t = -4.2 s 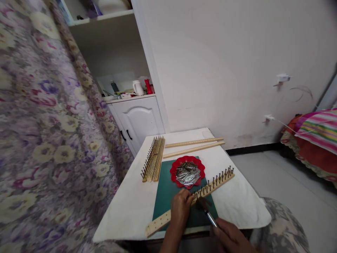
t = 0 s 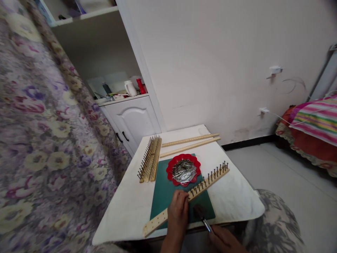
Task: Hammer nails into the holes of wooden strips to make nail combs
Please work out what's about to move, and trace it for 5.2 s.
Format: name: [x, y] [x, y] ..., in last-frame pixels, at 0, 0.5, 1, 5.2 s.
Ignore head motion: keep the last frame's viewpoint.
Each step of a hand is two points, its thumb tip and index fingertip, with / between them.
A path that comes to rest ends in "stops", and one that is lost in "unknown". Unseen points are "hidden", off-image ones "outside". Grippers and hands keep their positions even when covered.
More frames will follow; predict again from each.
hammer with metal shaft: [205, 222] [205, 217] [205, 212] [201, 220]

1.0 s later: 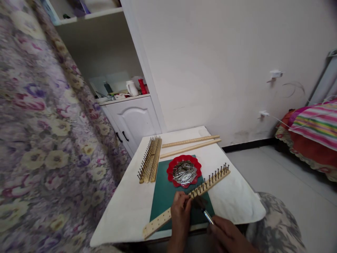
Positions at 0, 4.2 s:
hammer with metal shaft: [206, 214] [203, 222]
left hand: [190, 199]/[192, 203] [183, 198]/[185, 200]

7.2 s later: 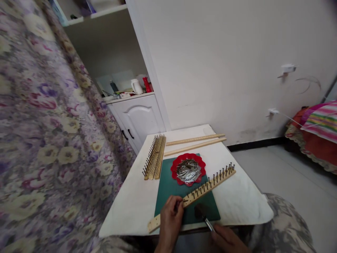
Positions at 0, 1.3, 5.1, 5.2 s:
hammer with metal shaft: [207, 221] [205, 211] [208, 228] [208, 227]
steel nail: [184, 202] [191, 198] hidden hidden
left hand: [182, 201]/[183, 205] [189, 199]/[191, 203] [182, 197]/[184, 198] [182, 197]/[184, 199]
right hand: [210, 232]/[209, 245] [207, 221]/[210, 235] [208, 239]/[211, 252] [208, 240]/[210, 252]

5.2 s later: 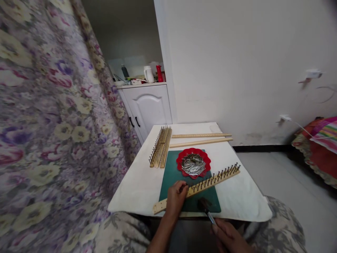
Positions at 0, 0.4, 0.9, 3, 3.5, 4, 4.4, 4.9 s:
hammer with metal shaft: [210, 216] [210, 216] [198, 195] hidden hidden [208, 213] stops
left hand: [186, 187]/[188, 188] [186, 189]/[189, 191] [186, 190]/[188, 194] [184, 156]/[185, 157] [182, 157]/[184, 156] [178, 194]/[179, 196] [185, 194]/[188, 197] [186, 195]/[189, 197]
right hand: [211, 226]/[210, 236] [211, 225]/[210, 237] [199, 201]/[199, 210] unknown

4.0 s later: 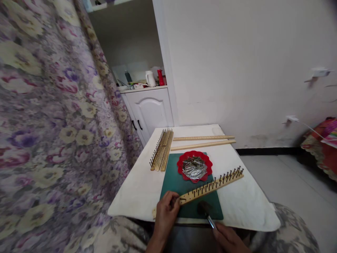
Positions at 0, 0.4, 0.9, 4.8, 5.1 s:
steel nail: hidden hidden hidden [179, 188] [182, 199]
left hand: [178, 198]/[179, 201] [185, 199]/[188, 202] [186, 199]/[189, 202] [176, 190]/[177, 194] [177, 201]/[179, 203]

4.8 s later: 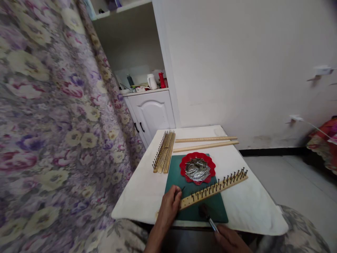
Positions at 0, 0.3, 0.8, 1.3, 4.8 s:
steel nail: [182, 190] [185, 202] [185, 200] [188, 198] hidden
left hand: [180, 193]/[181, 196] [181, 203]/[183, 206] [182, 200]/[185, 204] [186, 197]/[187, 202] [185, 205]/[188, 205]

